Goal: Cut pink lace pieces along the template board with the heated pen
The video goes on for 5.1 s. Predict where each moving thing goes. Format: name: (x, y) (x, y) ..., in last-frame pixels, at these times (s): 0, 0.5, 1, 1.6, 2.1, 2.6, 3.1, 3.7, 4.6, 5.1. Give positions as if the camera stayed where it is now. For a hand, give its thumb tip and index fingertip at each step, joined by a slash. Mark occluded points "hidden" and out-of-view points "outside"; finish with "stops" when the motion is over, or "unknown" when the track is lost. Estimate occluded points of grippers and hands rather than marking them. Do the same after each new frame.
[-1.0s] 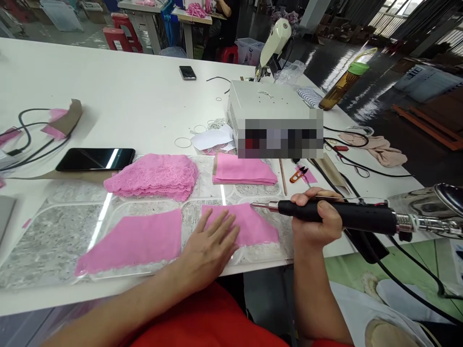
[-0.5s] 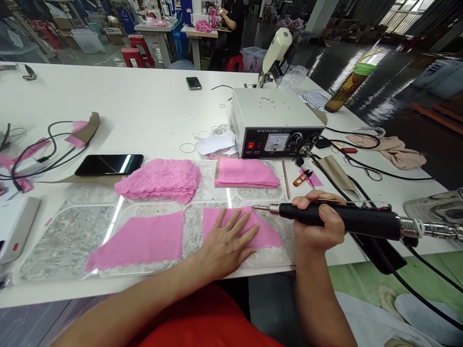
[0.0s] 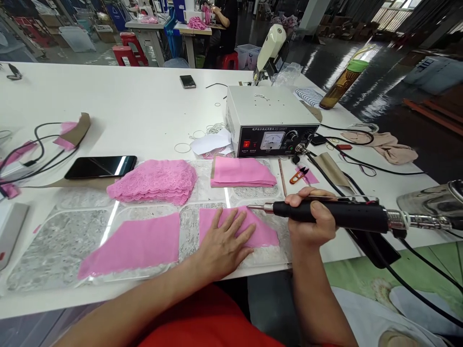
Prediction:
black heated pen: (339, 213) (351, 220) (360, 232) (372, 236) (393, 252) (390, 253) (379, 246) (418, 268) (444, 289) (350, 277)
pink lined lace panel: (245, 227) (245, 227) (245, 227) (245, 227) (245, 227) (245, 227) (245, 227) (245, 227) (245, 227) (225, 227)
left hand: (253, 249)/(255, 226) (252, 249)/(256, 227) (254, 256)/(259, 235) (253, 255)/(260, 236) (254, 257)/(261, 238) (255, 257)/(261, 238) (254, 256)/(261, 238) (256, 257)/(261, 238) (260, 260)/(264, 245) (271, 246)/(272, 246)
right hand: (313, 205)/(313, 198) (324, 208)/(326, 203) (332, 222)/(332, 213) (341, 225)/(342, 217) (355, 237)/(353, 227) (352, 238)/(353, 228) (345, 232)/(344, 222) (372, 250)/(370, 239) (395, 263)/(396, 254) unknown

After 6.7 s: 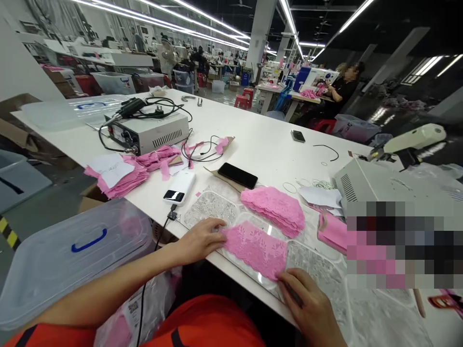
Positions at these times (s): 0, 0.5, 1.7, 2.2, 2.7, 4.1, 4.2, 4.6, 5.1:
pink lined lace panel: (255, 248) (257, 205) (228, 173) stops
sheer pink lace piece: hidden hidden hidden hidden (263, 221) (253, 238) stops
left hand: (223, 245)/(227, 242) (229, 174)/(230, 179) (256, 197)/(255, 199) (260, 187)/(259, 192) (237, 216)/(236, 221) (251, 195)/(252, 200) (252, 194)/(252, 200) (254, 189)/(255, 194) (283, 209)/(276, 201)
right hand: (283, 284)/(277, 275) (277, 207)/(280, 216) (288, 215)/(286, 213) (279, 206)/(281, 202) (282, 238)/(271, 233) (275, 208)/(271, 207) (276, 207)/(271, 207) (261, 198)/(260, 194) (289, 190)/(290, 192)

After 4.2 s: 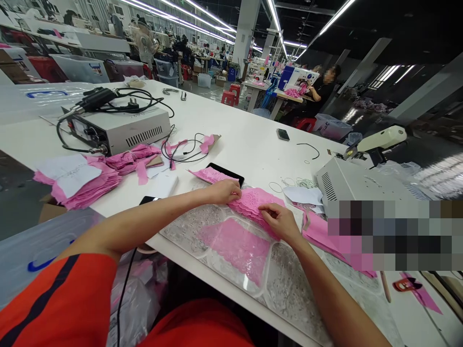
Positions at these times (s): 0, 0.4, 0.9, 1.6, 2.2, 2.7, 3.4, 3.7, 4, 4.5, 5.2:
sheer pink lace piece: hidden hidden (270, 201) (315, 269) (313, 282) (313, 282) (313, 282) (313, 282) (313, 282) (313, 282) hidden
plain pink fabric piece: hidden hidden hidden hidden hidden hidden hidden hidden (340, 230) (328, 278) (327, 285)
left hand: (238, 197)/(238, 203) (240, 192)/(241, 197) (269, 212)/(262, 204) (289, 253)/(287, 255) (306, 229)/(308, 233) (319, 226)/(317, 226) (320, 225)/(318, 226) (327, 222)/(324, 223) (332, 224)/(324, 226) (301, 265)/(296, 269) (291, 269)/(286, 274)
right hand: (263, 211)/(258, 210) (247, 201)/(247, 197) (276, 193)/(276, 195) (358, 291)/(357, 301) (371, 266)/(360, 263) (346, 242)/(338, 238) (349, 241)/(341, 238) (341, 237)/(341, 232) (358, 248)/(352, 244) (354, 312)/(340, 302) (377, 335)/(362, 320)

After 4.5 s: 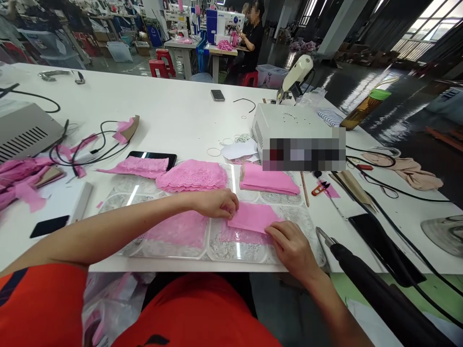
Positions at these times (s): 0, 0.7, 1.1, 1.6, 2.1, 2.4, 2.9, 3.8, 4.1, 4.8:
plain pink fabric piece: (254, 218) (252, 223) (250, 220) (242, 213) (242, 212) (239, 211) (239, 210) (239, 211) (240, 211) (255, 226)
left hand: (231, 218)/(228, 223) (223, 226)/(220, 232) (273, 230)/(273, 232) (282, 234)/(282, 240) (281, 233)/(284, 243) (284, 235)/(282, 238) (280, 232)/(280, 240) (286, 233)/(285, 239) (287, 231)/(286, 238) (201, 198)/(194, 199)
right hand: (275, 233)/(265, 231) (291, 241)/(280, 236) (301, 247)/(293, 240) (303, 246)/(295, 240) (301, 245)/(295, 241) (299, 242)/(294, 240) (300, 243)/(295, 241) (298, 245)/(291, 240) (301, 245)/(295, 238) (293, 250)/(291, 243)

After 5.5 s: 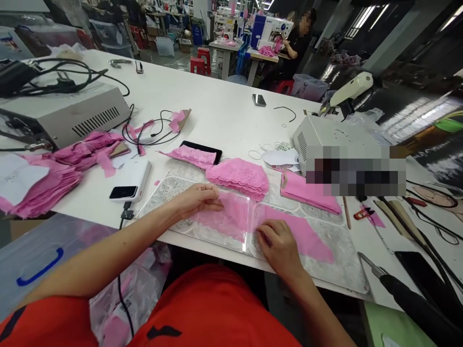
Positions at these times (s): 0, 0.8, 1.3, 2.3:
black heated pen: (423, 310) (423, 310) (423, 310) outside
plain pink fabric piece: (235, 212) (221, 214) (232, 217) (232, 217)
left hand: (224, 197)/(217, 196) (183, 210)/(182, 215) (222, 226)/(237, 220) (306, 246)/(326, 250)
right hand: (261, 231)/(256, 231) (250, 239)/(238, 236) (305, 243)/(297, 234) (431, 302)/outside

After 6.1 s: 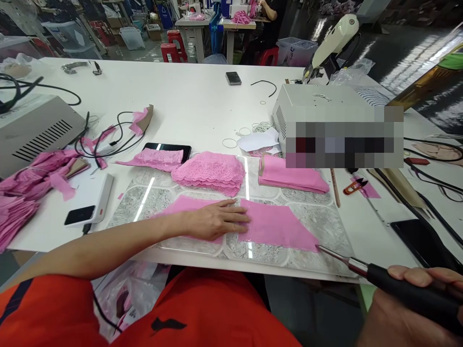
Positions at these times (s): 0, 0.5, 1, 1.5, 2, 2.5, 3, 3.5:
black heated pen: (416, 295) (419, 297) (404, 292) (352, 277) (344, 275) (335, 276) (317, 271) (309, 266)
left hand: (231, 229)/(248, 233) (228, 228)/(250, 230) (226, 229)/(251, 233) (229, 230)/(250, 234) (230, 232)/(250, 235) (223, 229)/(240, 227) (200, 241)/(216, 225) (198, 240)/(212, 219)
right hand: (457, 319)/(460, 294) (451, 318)/(460, 297) (442, 315)/(437, 290) (317, 260)/(315, 242) (308, 258)/(306, 242) (313, 267)/(311, 249) (298, 264)/(295, 247) (280, 256)/(276, 238)

